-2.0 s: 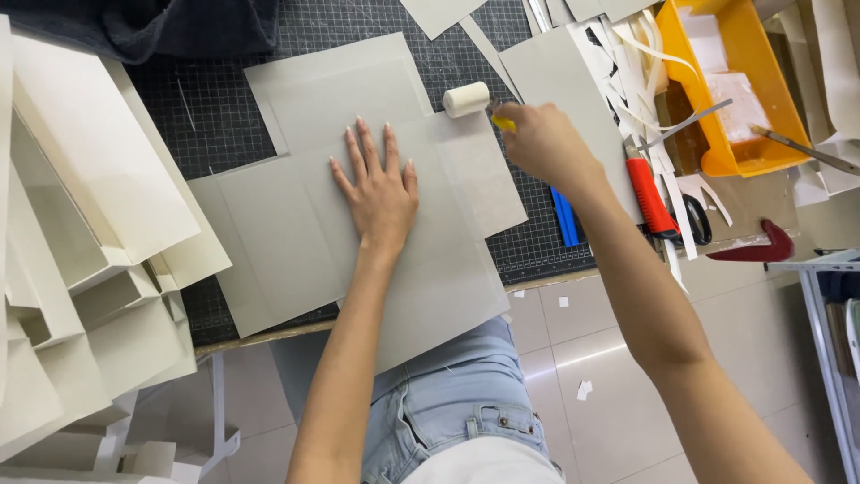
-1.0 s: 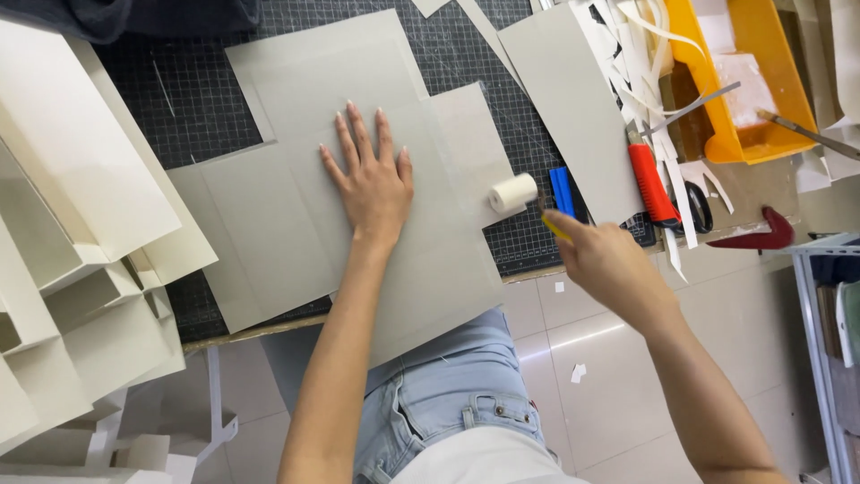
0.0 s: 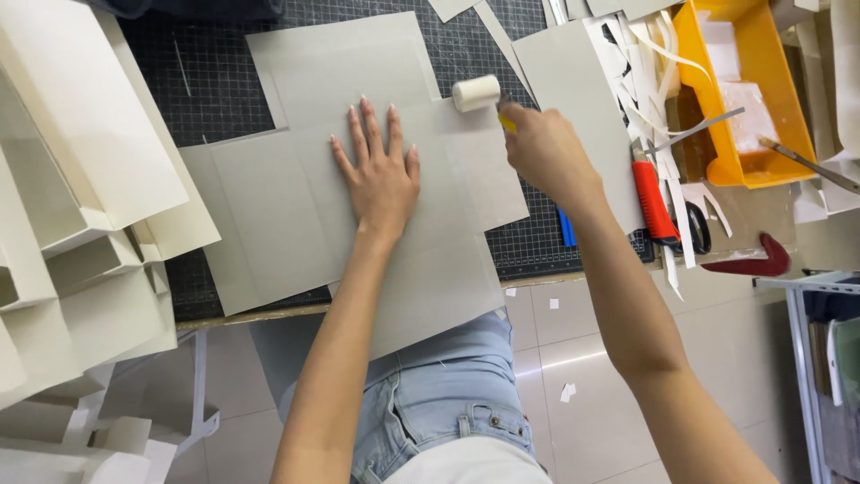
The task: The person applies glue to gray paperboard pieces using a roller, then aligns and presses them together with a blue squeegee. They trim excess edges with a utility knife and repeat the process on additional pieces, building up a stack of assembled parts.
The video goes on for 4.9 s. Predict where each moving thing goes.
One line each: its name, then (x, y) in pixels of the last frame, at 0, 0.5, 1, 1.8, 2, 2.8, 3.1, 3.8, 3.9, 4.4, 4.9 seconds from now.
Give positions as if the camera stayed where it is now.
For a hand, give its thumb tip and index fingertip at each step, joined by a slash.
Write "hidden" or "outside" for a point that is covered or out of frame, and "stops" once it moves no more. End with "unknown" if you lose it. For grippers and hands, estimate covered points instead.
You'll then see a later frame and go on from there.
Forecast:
glue roller with yellow handle: (500, 112) (487, 135) (478, 125) (528, 244) (641, 191) (816, 164) stops
long rectangular gray sheet: (578, 114) (578, 114) (578, 114) (578, 114) (578, 114) (585, 112) (600, 98) (625, 198) (622, 198) (696, 215) (612, 202)
left hand: (412, 150)/(394, 111) (411, 147)/(392, 110) (412, 149)/(392, 108) (416, 148)/(395, 106) (411, 148)/(396, 117) (380, 329)/(411, 315) (409, 358)/(403, 328) (535, 308)/(509, 246) (558, 334)/(513, 252) (552, 338)/(613, 276) (515, 297)/(508, 328)
right hand: (515, 136)/(502, 116) (505, 166)/(493, 144) (498, 158)/(485, 142) (559, 290)/(532, 256) (657, 229)/(647, 204) (567, 162)/(594, 131) (631, 147)/(623, 160) (684, 237)/(687, 223) (685, 236)/(688, 221) (713, 233)/(670, 201) (617, 235)/(619, 218)

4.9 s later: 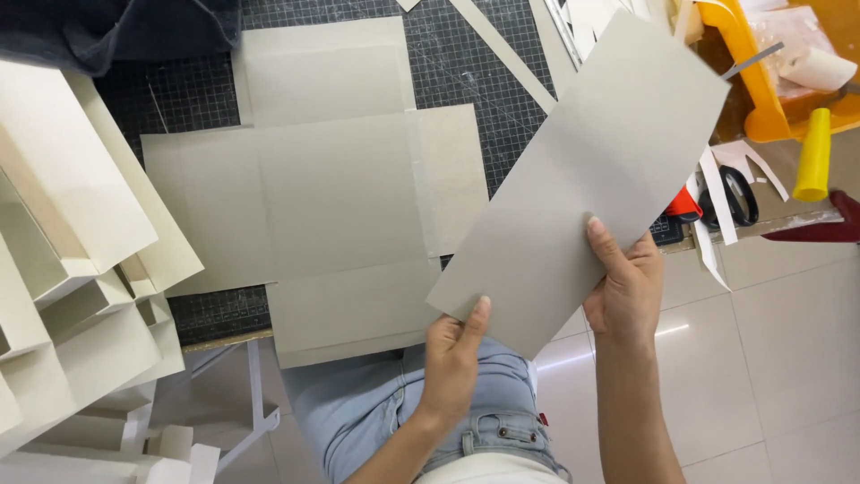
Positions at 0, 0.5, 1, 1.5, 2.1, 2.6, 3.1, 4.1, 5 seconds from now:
long rectangular gray sheet: (585, 186) (572, 160) (511, 109) (447, 102) (445, 111) (445, 113) (445, 119) (447, 126) (460, 130)
left hand: (484, 301)/(478, 334) (448, 292)/(443, 280) (443, 274)/(443, 273) (422, 254)/(427, 264) (429, 253)/(431, 264) (431, 255)/(428, 268) (431, 256)/(424, 273) (428, 260)/(425, 271) (421, 241)/(408, 218)
right hand: (596, 222)/(603, 200) (585, 201)/(592, 176) (540, 60)/(566, 34) (456, 51)/(483, 17) (454, 64)/outside (410, 105)/(413, 65) (409, 102)/(412, 64) (407, 104)/(410, 65) (420, 93)/(412, 65)

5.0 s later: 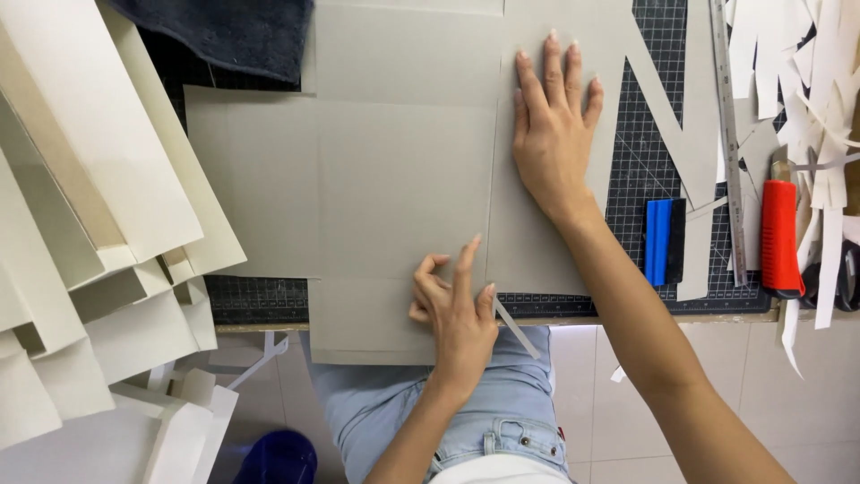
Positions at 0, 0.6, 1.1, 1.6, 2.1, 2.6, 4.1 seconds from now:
dark blue towel: (228, 30) (228, 30) outside (419, 5) (426, 83) (431, 188) outside
squarish gray sheet: hidden hidden hidden outside outside (406, 79) outside
blue and black squeegee: (664, 241) (664, 241) (664, 241) (664, 241) (664, 241) (664, 241) (581, 222)
left hand: (490, 280)/(477, 244) (462, 243)/(416, 192) (348, 24)/(353, 12) (479, 143)/(494, 134) (491, 222)/(488, 222) (416, 312)/(472, 287) (299, 301)/(263, 292)
right hand: (521, 93)/(519, 54) (553, 92)/(543, 75) (557, 88)/(546, 78) (554, 93)/(541, 80) (553, 96)/(536, 79) (552, 99)/(536, 79) (566, 223)/(611, 184)

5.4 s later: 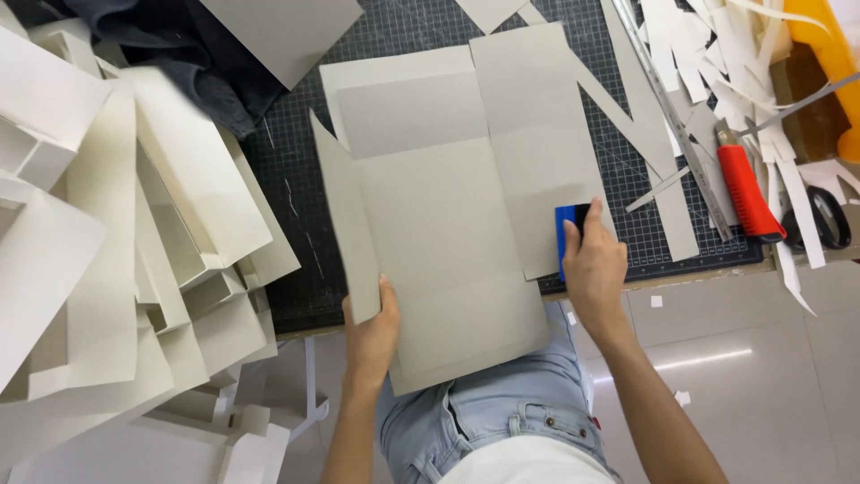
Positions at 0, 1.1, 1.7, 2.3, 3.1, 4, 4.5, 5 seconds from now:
cross-shaped gray paperboard: (437, 218) (412, 221) (410, 210) stops
long rectangular gray sheet: (540, 148) (507, 111) (497, 109) stops
blue and black squeegee: (574, 231) (507, 213) (460, 110) (474, 143) (473, 150) (565, 158) (539, 161) (502, 77)
left hand: (390, 267)/(378, 265) (434, 280)/(403, 264) (394, 279)/(364, 278) (466, 220)/(441, 183) (463, 223)/(441, 186) (502, 195)/(477, 147) stops
right hand: (569, 222)/(592, 201) (500, 212)/(513, 205) (454, 107)/(473, 106) (473, 150)/(475, 139) (479, 154)/(469, 139) (554, 158)/(567, 148) (531, 170)/(536, 160) (508, 80)/(505, 77)

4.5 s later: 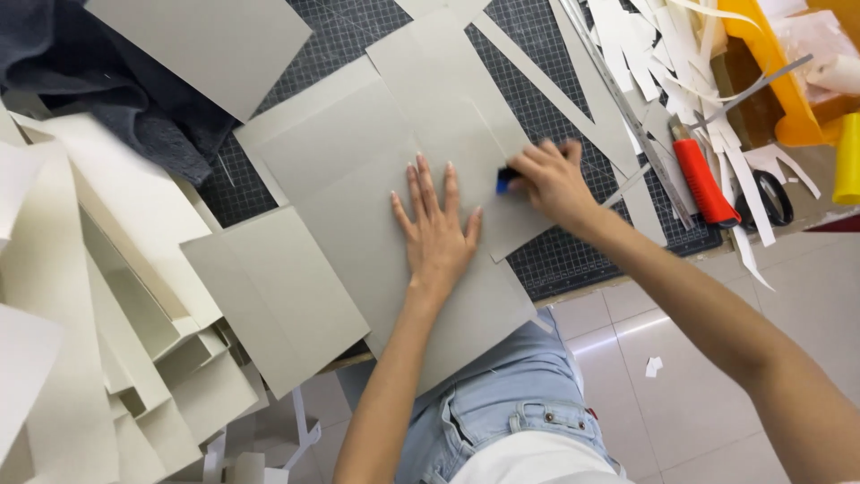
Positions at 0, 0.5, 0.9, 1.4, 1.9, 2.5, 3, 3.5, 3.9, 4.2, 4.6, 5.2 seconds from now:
blue and black squeegee: (512, 177) (468, 97) (433, 116) (461, 104) (428, 133) (448, 198) (528, 216) (551, 245) (569, 224) (549, 236) (530, 245) (497, 199)
left hand: (481, 212)/(451, 168) (479, 213)/(450, 168) (477, 213)/(449, 168) (478, 214)/(441, 169) (419, 210)/(389, 171) (412, 208)/(387, 176) (410, 213)/(381, 181) (493, 240)/(497, 199) (508, 259)/(509, 203) (508, 263)/(509, 202) (499, 289)/(504, 202) (413, 216)/(401, 170)
right hand: (505, 186)/(509, 176) (473, 98)/(470, 97) (440, 114)/(437, 113) (453, 106)/(456, 85) (420, 135)/(433, 102) (442, 203)/(451, 170) (521, 216)/(535, 191) (556, 252)/(543, 241) (567, 258)/(542, 243) (548, 266)/(525, 256) (525, 263)/(505, 262) (490, 207)/(495, 179)

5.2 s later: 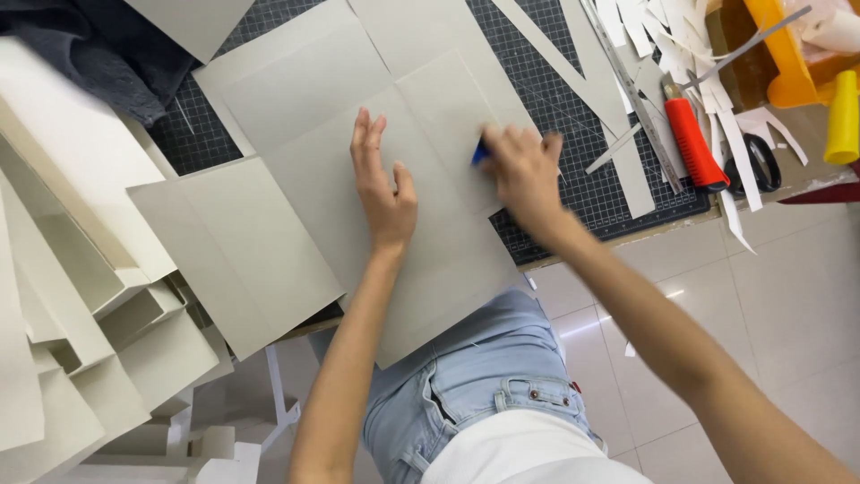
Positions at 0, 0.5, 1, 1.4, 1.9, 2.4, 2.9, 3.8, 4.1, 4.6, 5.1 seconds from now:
blue and black squeegee: (485, 152) (478, 184) (534, 145) (491, 141) (493, 131) (447, 102) (418, 78) (398, 83) (466, 199) (461, 170) (450, 130)
left hand: (396, 168)/(383, 114) (400, 167)/(381, 116) (402, 169)/(398, 117) (394, 171)/(385, 117) (390, 172)/(374, 121) (389, 168)/(370, 123) stops
right hand: (478, 161)/(483, 130) (471, 191)/(462, 168) (522, 153)/(542, 127) (474, 149)/(506, 123) (477, 134)/(506, 110) (435, 109)/(457, 79) (406, 86)/(426, 54) (394, 92)/(388, 72) (464, 201)/(456, 190) (458, 180)/(454, 162) (447, 145)/(443, 124)

